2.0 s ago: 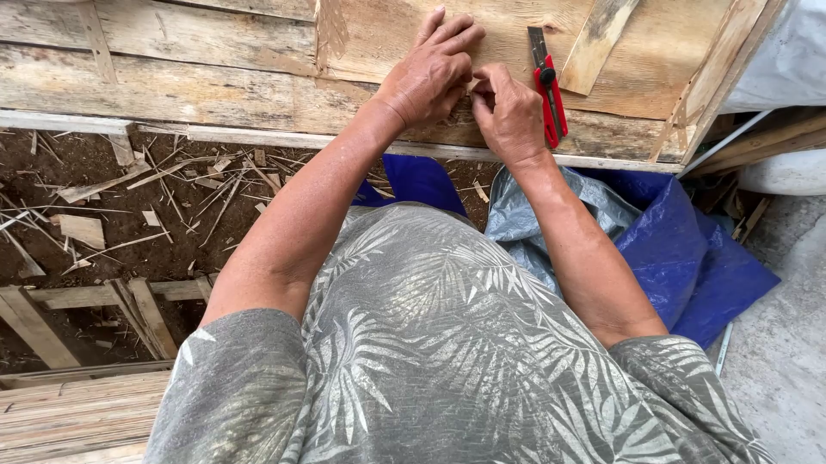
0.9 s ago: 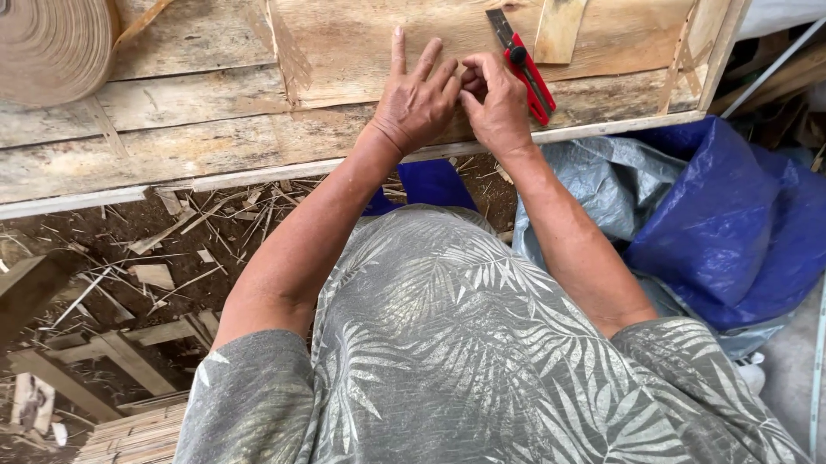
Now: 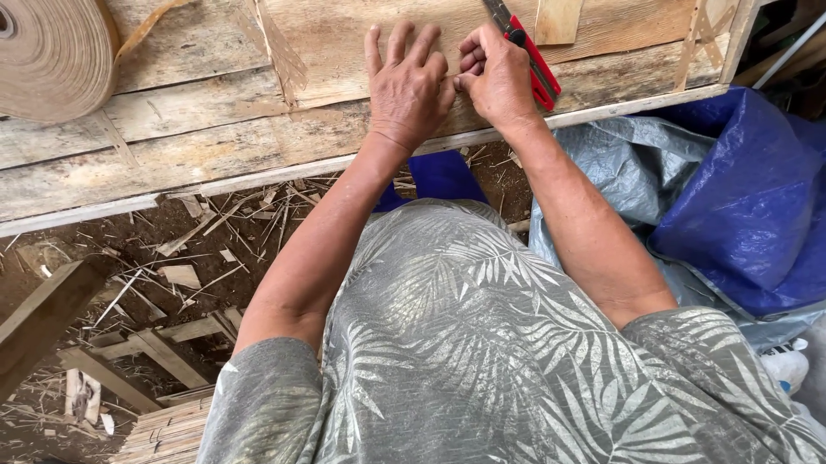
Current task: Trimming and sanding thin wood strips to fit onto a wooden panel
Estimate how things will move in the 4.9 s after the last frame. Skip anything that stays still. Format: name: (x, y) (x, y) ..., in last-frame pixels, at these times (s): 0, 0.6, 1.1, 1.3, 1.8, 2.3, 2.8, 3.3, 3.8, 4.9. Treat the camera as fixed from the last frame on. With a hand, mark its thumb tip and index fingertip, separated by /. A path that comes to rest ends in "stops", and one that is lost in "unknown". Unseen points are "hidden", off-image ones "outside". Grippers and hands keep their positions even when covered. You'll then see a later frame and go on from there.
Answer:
red utility knife: (523, 48) (523, 48) (523, 48) (523, 48) (522, 41) (510, 49) (506, 81) (483, 86) (481, 86) outside
left hand: (450, 75)/(434, 75) (430, 72)/(431, 72) (451, 70)/(442, 83) (443, 68)/(439, 80) (452, 75)/(445, 78) (438, 82)/(432, 89) (439, 91)/(440, 93) (443, 107)/(446, 88) (444, 109)/(445, 88) (467, 101)/(465, 64)
right hand: (454, 82)/(462, 53) (456, 80)/(465, 53) (460, 77)/(464, 50) (468, 72)/(463, 51) (519, 64)/(533, 37) (514, 72)/(522, 29) (516, 95)/(500, 58) (513, 92)/(478, 67) (511, 91)/(477, 73) (561, 14)/outside

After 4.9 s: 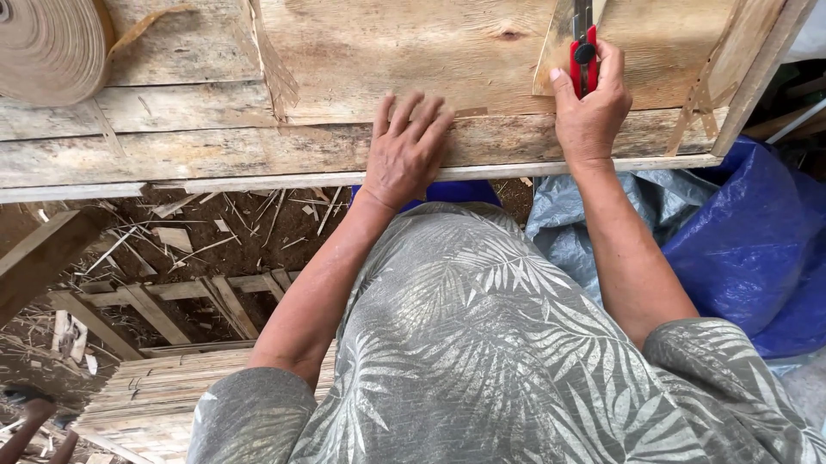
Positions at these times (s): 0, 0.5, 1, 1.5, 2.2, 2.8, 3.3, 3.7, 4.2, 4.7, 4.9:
red utility knife: (583, 54) (586, 54) (585, 56) (609, 55) (609, 55) (609, 55) (610, 37) (564, 75) (635, 47) outside outside
left hand: (451, 142)/(453, 107) (450, 106)/(442, 119) (438, 108)/(437, 122) (439, 154)/(443, 124) (357, 135)/(348, 106) (356, 135)/(347, 107) (356, 137)/(346, 108) (353, 149)/(347, 118) (388, 140)/(376, 105) (480, 42)/outside outside
right hand: (556, 72)/(585, 50) (557, 70)/(586, 46) (557, 76)/(588, 44) (489, 117)/(501, 79) (438, 163)/(433, 126) (426, 174)/(417, 147) (598, 62)/(636, 31) (572, 94)/(574, 79) (586, 66)/(612, 75) outside outside

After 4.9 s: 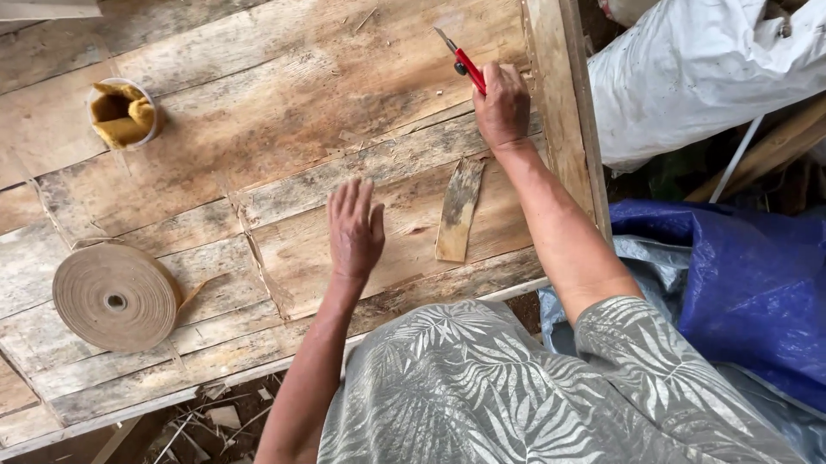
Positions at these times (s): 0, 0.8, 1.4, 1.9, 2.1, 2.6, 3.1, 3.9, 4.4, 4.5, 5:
red utility knife: (466, 66) (457, 172) (423, 69) (575, 23) (500, 28) outside outside outside outside outside outside
short stained wood veneer strip: (458, 211) (458, 211) (458, 211) (458, 211) (458, 211) (438, 210) (376, 181) (260, 125) (231, 51) (208, 28) outside
left hand: (378, 205)/(369, 181) (361, 133)/(357, 130) (352, 156)/(346, 138) (437, 208)/(413, 219) (448, 220)/(426, 217) (431, 216)/(423, 220) (371, 190)/(369, 184) (252, 137)/(243, 130) (225, 68)/(231, 73) (202, 39)/(203, 45) outside
right hand: (477, 82)/(482, 79) (460, 181)/(469, 182) (428, 87)/(439, 82) (583, 40)/(576, 31) (506, 38)/(507, 33) outside/(359, 2) outside outside outside outside outside

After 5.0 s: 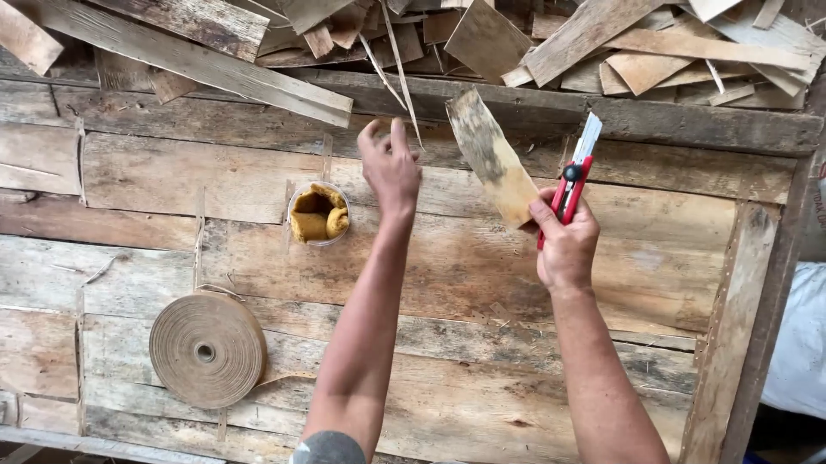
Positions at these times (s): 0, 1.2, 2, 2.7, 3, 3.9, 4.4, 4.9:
red utility knife: (572, 180) (606, 124) (462, 152) (417, 128) (411, 127) (822, 376) (443, 315) (426, 274)
short stained wood veneer strip: (493, 157) (490, 79) (490, 79) (490, 79) (490, 79) hidden hidden hidden
long thin wood sliver: (401, 72) hidden hidden (452, 62) stops
left hand: (402, 123)/(387, 126) (449, 233)/(444, 214) (334, 387)/(310, 369) (365, 305)/(356, 291) (400, 206)/(394, 187) (437, 303)/(436, 284) (464, 320)/(473, 331) (426, 290)/(422, 276)
right hand: (534, 196)/(544, 190) (593, 140)/(595, 142) (473, 155)/(476, 151) (434, 134)/(433, 126) (431, 133)/(438, 132) (750, 356)/(758, 360) (480, 349)/(486, 317) (523, 182)/(562, 143)

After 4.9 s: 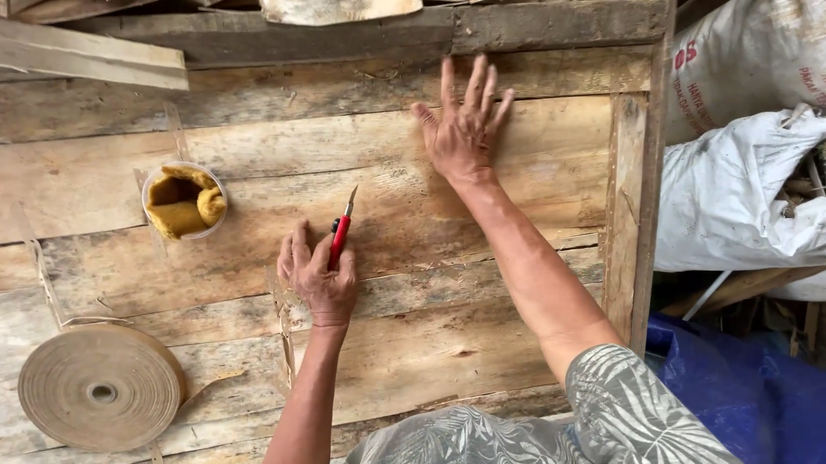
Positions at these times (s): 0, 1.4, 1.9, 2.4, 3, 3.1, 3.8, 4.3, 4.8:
red utility knife: (342, 232) (323, 221) (322, 220) (323, 221) (323, 220) (323, 219) (334, 219) (334, 220) (326, 222)
short stained wood veneer strip: hidden hidden outside (363, 19) (393, 137) (417, 135) (649, 86) (641, 135) (629, 195)
left hand: (346, 249)/(338, 235) (338, 231)/(314, 224) (334, 232)/(312, 222) (333, 233)/(312, 223) (339, 232)/(314, 224) (341, 233)/(315, 223) (348, 234)/(328, 224) (348, 236)/(327, 223) (343, 237)/(323, 226)
right hand: (417, 108)/(449, 57) (452, 150)/(480, 115) (343, 45)/outside (345, 31)/(338, 22) (371, 141)/(359, 124) (391, 122)/(367, 97) (621, 96)/(641, 66) (609, 145)/(636, 114) (602, 205)/(624, 174)

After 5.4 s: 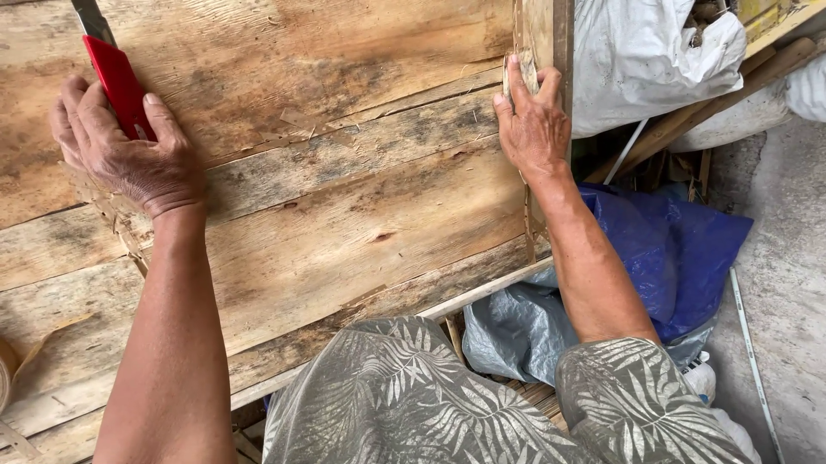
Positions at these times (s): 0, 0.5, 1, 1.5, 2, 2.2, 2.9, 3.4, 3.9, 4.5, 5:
red utility knife: (114, 75) (113, 73) (114, 75) (129, 80) (136, 77) (137, 77) (130, 76) (124, 77) (118, 76) stops
short stained wood veneer strip: (525, 82) (525, 101) (523, 123) (554, 124) (510, 132) (510, 132) (504, 126) (507, 121) (540, 82) (533, 106) (533, 128)
left hand: (155, 105)/(112, 83) (156, 108)/(111, 83) (157, 109)/(113, 83) (167, 111)/(124, 88) (172, 105)/(136, 88) (172, 103)/(135, 87) (170, 105)/(132, 86) (162, 106)/(123, 88) (155, 105)/(118, 87) stops
right hand: (498, 95)/(515, 56) (499, 118)/(517, 79) (499, 138)/(517, 100) (541, 123)/(562, 87) (547, 76)/(554, 56) (545, 72)/(549, 56) (496, 154)/(517, 118) (515, 144)/(519, 99) (540, 106)/(523, 39) (527, 126)/(519, 63) (525, 150)/(520, 90)

